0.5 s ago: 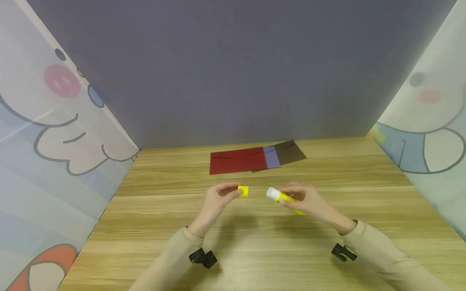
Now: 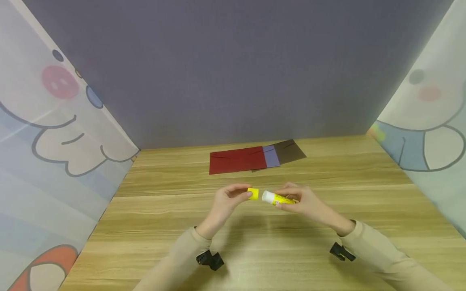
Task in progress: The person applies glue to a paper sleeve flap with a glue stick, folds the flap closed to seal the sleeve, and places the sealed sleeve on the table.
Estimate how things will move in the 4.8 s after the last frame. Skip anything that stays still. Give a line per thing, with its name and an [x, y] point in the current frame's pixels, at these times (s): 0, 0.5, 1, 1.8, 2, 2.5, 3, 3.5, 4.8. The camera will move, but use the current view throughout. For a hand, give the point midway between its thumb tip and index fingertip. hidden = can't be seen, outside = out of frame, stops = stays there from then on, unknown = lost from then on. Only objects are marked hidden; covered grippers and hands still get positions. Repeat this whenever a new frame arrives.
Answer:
yellow glue stick: [280, 200] [281, 201] [279, 203] [276, 204] [276, 204] [277, 207] [276, 208] [277, 204] [319, 173]
yellow glue stick cap: [253, 194] [259, 197] [260, 200] [262, 202] [263, 203] [263, 205] [263, 204] [269, 198] [322, 163]
left hand: [251, 193] [257, 195] [259, 199] [262, 203] [262, 204] [263, 206] [265, 206] [261, 201] [220, 202]
right hand: [275, 203] [275, 205] [274, 208] [272, 209] [272, 209] [271, 212] [271, 213] [276, 209] [325, 169]

